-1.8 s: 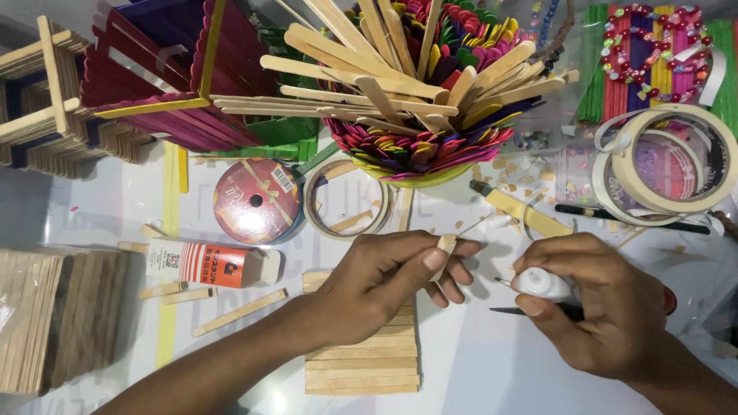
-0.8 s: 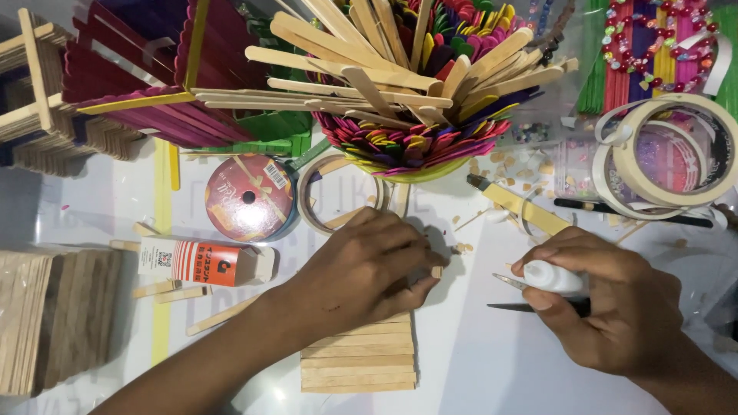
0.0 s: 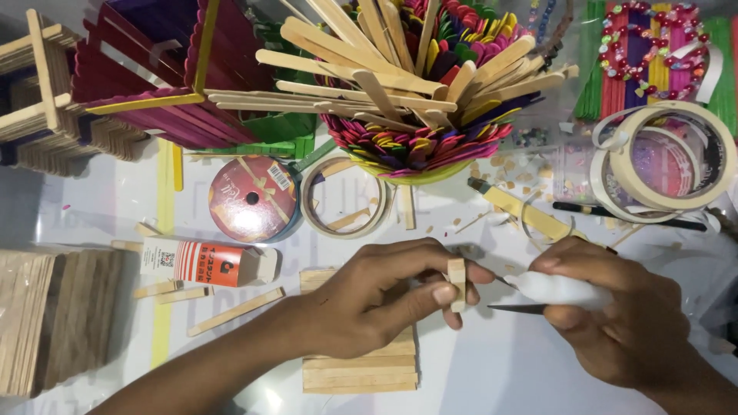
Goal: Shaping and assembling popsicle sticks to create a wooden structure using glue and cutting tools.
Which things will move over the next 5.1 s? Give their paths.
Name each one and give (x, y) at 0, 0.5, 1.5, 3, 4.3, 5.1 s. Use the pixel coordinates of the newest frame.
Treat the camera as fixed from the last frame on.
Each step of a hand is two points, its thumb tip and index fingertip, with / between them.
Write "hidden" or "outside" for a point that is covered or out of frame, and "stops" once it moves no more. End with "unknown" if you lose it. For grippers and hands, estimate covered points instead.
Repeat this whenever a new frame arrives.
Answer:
white glue bottle: (559, 289) (574, 300) (593, 319) (574, 292) (533, 235) (530, 235)
small taped stack of cut popsicle sticks: (457, 285) (465, 298) (479, 310) (478, 312) (460, 290) (472, 297)
left hand: (448, 293)/(481, 276) (457, 299)/(493, 294) (475, 311)/(503, 313) (470, 310)/(507, 311) (452, 292)/(485, 287) (458, 298)/(479, 292)
right hand: (556, 308)/(546, 262) (577, 319)/(569, 271) (586, 347)/(569, 293) (583, 314)/(563, 283) (540, 260)/(542, 222) (505, 332)/(487, 321)

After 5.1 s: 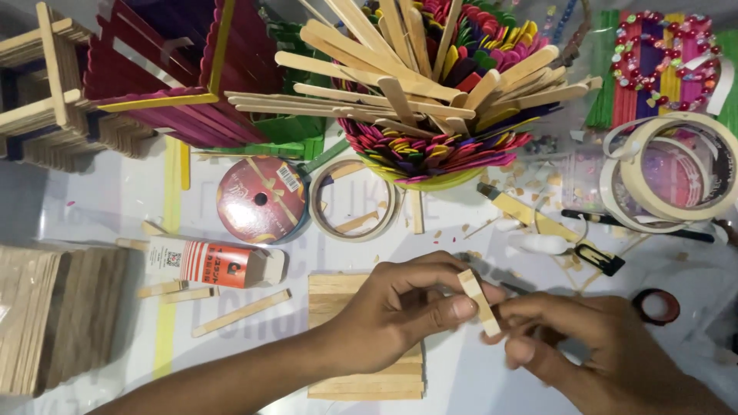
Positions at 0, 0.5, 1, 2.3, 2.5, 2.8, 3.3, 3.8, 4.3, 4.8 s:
small taped stack of cut popsicle sticks: (480, 303) (497, 313) (475, 304) (484, 317) (485, 322) (484, 323) stops
flat panel of joined popsicle sticks: (364, 337) (364, 337) (381, 345) (419, 368) stops
left hand: (469, 305)/(489, 300) (444, 296)/(458, 256) (428, 373)/(399, 279) (444, 324)/(446, 316) (444, 322)/(445, 313) (444, 323)/(444, 317) (443, 322)/(443, 315) (444, 323)/(445, 315) stops
right hand: (512, 339)/(492, 328) (512, 324)/(482, 330) (491, 315)/(478, 333) (486, 343)/(480, 326) (486, 346)/(483, 328) (481, 348)/(484, 323) (482, 341)/(490, 318) (482, 340)/(487, 319) (479, 338)/(486, 311) (487, 334)/(484, 312)

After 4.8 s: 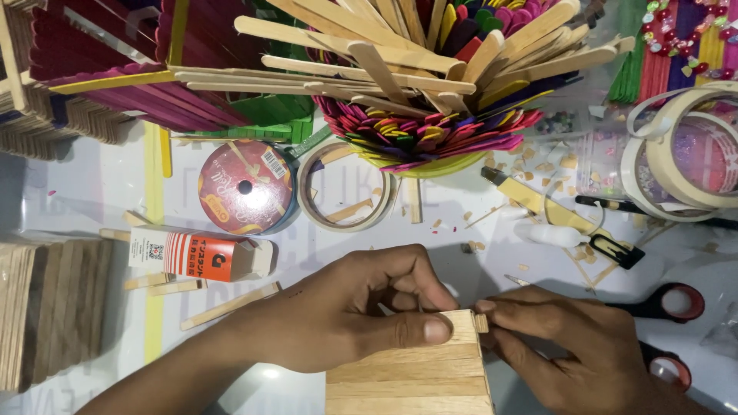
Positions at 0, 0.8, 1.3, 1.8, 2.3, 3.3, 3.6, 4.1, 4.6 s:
small taped stack of cut popsicle sticks: (482, 323) (485, 341) (473, 334) (470, 333) (469, 327) (473, 323) (466, 322) (466, 308) (466, 309)
flat panel of joined popsicle sticks: (407, 378) (413, 388) (405, 378) (404, 375) (404, 372) (402, 370) (404, 367) (413, 362) (413, 362)
left hand: (443, 331)/(442, 319) (451, 359)/(441, 345) (440, 348)/(444, 332) (439, 346)/(440, 331) (437, 337)/(438, 323) (434, 327)/(437, 319) (433, 324)/(433, 314) (435, 320)/(429, 309) (432, 319)/(427, 308)
right hand: (490, 333)/(487, 310) (495, 327)/(471, 315) (482, 325)/(467, 308) (480, 322)/(464, 308) (481, 319)/(461, 300) (478, 323)/(474, 300) (481, 324)/(475, 298) (485, 318)/(471, 289) (484, 318)/(468, 290)

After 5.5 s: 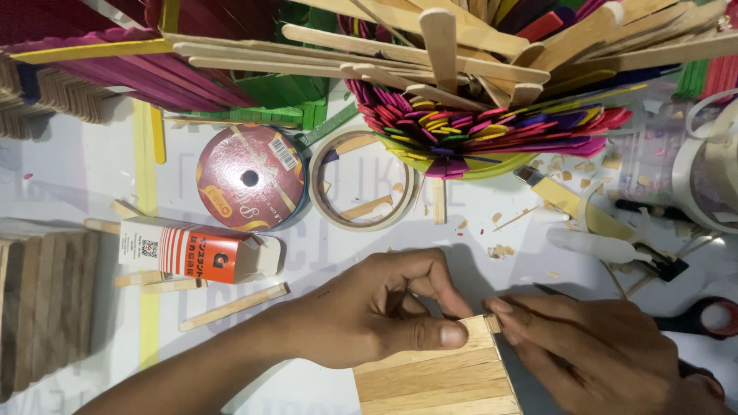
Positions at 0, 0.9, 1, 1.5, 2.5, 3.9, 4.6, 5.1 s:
small taped stack of cut popsicle sticks: (494, 324) (507, 319) (509, 321) (514, 341) (520, 344) (508, 340) (509, 336) (487, 325)
flat panel of joined popsicle sticks: (436, 380) (445, 368) (445, 366) (436, 370) (439, 374) (435, 371) (431, 374) (422, 375)
left hand: (460, 336)/(453, 323) (476, 326)/(467, 315) (477, 329)/(466, 316) (474, 344)/(474, 331) (479, 348)/(477, 336) (480, 342)/(475, 330) (479, 332)/(473, 322) (475, 330)/(463, 320)
right hand: (510, 329)/(499, 302) (532, 332)/(516, 300) (528, 324)/(517, 300) (526, 340)/(513, 316) (529, 323)/(516, 315) (515, 347)/(494, 315) (506, 341)/(496, 313) (493, 323)/(487, 307)

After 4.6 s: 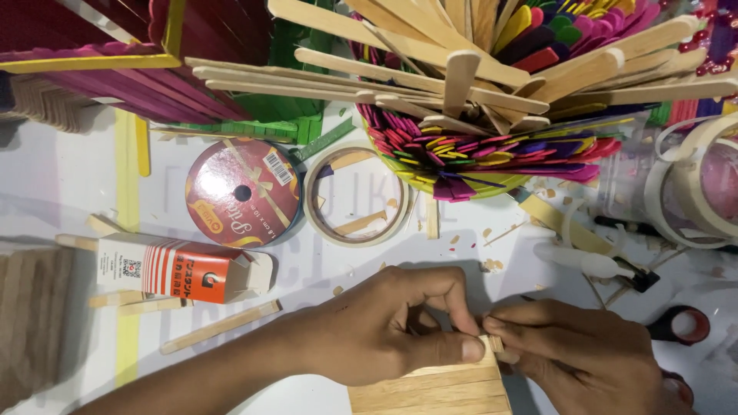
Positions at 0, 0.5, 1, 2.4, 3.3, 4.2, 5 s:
small taped stack of cut popsicle sticks: (502, 349) (493, 340) (498, 344) (501, 331) (530, 348) (521, 330) (539, 347)
flat panel of joined popsicle sticks: (430, 391) (420, 392) (424, 396) (455, 392) (451, 395) (449, 387) (443, 395)
left hand: (476, 347)/(469, 337) (471, 345)/(459, 335) (478, 346)/(465, 333) (480, 340)/(486, 306) (478, 339)/(480, 317) (478, 340)/(493, 318) (478, 341)/(465, 321)
right hand: (499, 354)/(488, 326) (486, 336)/(480, 320) (494, 336)/(484, 321) (523, 362)/(481, 320) (504, 343)/(500, 318) (502, 351)/(502, 338) (504, 356)/(503, 347)

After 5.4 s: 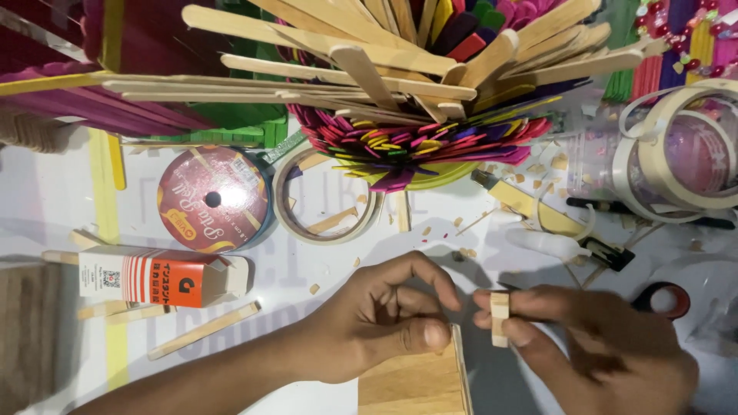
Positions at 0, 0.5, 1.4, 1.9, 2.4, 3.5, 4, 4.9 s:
white glue bottle: (545, 243) (545, 243) (545, 243) (545, 243) (545, 243) (520, 367) (530, 377) (535, 360)
small taped stack of cut popsicle sticks: (499, 319) (508, 344) (497, 351) (441, 321) (431, 317) (431, 317) (431, 317) hidden
flat panel of joined popsicle sticks: (413, 384) (399, 387) (355, 390) (311, 371) (293, 348) outside (363, 395) (389, 384)
left hand: (442, 334)/(450, 307) (425, 332)/(444, 334) (386, 309)/(408, 301) (386, 290)/(401, 308) (380, 264)/(394, 298) outside/(420, 406) (418, 344)/(427, 332) (421, 338)/(426, 321)
right hand: (504, 320)/(515, 305) (504, 337)/(508, 295) (489, 320)/(478, 312) (459, 328)/(461, 323) (530, 276)/(560, 205) (505, 367)/(505, 334) (526, 395)/(514, 344) (534, 373)/(519, 327)

